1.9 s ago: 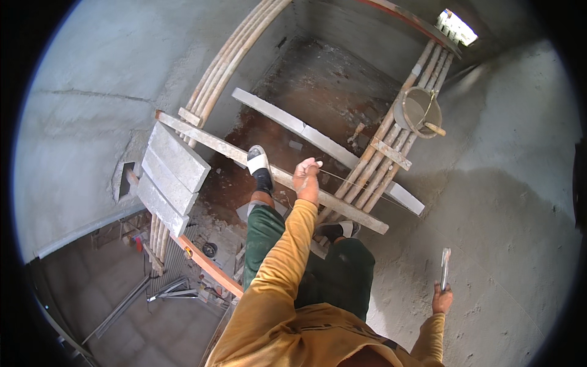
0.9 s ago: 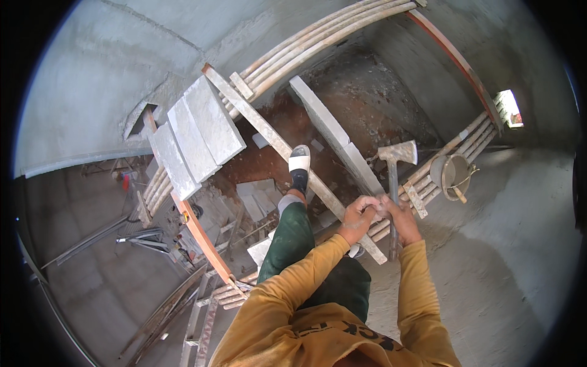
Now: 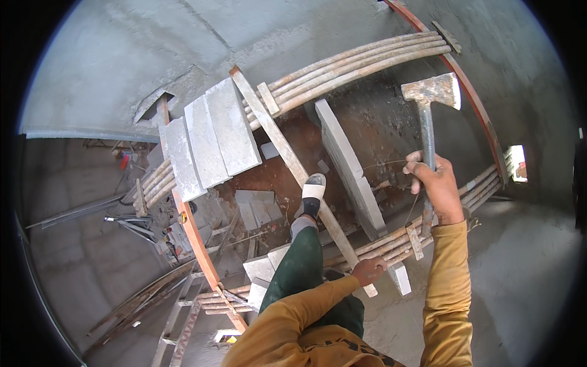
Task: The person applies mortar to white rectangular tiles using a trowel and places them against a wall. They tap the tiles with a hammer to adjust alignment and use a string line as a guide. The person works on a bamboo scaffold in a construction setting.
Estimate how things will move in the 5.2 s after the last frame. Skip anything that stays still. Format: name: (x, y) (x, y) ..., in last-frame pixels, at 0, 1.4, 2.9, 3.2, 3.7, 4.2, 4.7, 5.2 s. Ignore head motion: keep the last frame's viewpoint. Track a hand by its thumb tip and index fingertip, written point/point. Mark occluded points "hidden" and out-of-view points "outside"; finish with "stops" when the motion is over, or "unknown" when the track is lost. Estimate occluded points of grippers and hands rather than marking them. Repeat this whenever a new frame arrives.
metal-handled hatchet: (427, 133) (357, 98) (345, 90) (342, 93) (338, 97) (336, 97) (332, 100) (321, 82)
thin string line: (411, 209) (355, 158) (364, 140) (353, 126) (336, 121) (342, 121) (347, 120) (334, 93)
left hand: (381, 267)/(383, 267) (241, 138)/(229, 134) (250, 144)/(235, 135) (247, 148)/(235, 142) (238, 126)/(222, 126) (234, 127)/(221, 130) (225, 116)/(220, 120) (300, 71)/(311, 72)
right hand: (414, 165)/(409, 161) (362, 111)/(364, 105) (348, 97)/(351, 93) (344, 100)/(349, 95) (338, 104)/(345, 100) (336, 104)/(342, 100) (328, 108)/(336, 108) (314, 87)/(318, 89)

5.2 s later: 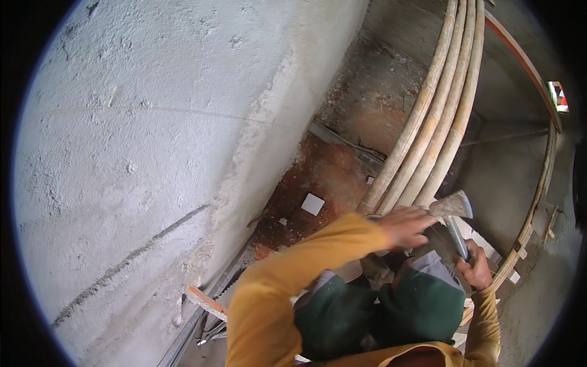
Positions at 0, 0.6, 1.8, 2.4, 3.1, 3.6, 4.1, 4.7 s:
metal-handled hatchet: (455, 230) (522, 192) (467, 161) (451, 154) (433, 162) (455, 178) (439, 143) (438, 145)
thin string line: (486, 253) (478, 249) (369, 181) (352, 167) (373, 231) (371, 231) (365, 230) (356, 226)
left hand: (423, 241)/(432, 220) (454, 278)/(454, 274) (260, 170)/(260, 168) (223, 155)/(219, 155) (196, 145)/(196, 148) (198, 142)/(195, 145) (199, 147)/(197, 150) (200, 151)/(198, 153)
right hand: (458, 260)/(462, 256) (499, 219)/(501, 220) (464, 194)/(464, 189) (451, 186)/(451, 180) (439, 192)/(443, 189) (457, 190)/(453, 179) (433, 160)/(442, 148) (427, 191)/(429, 149)

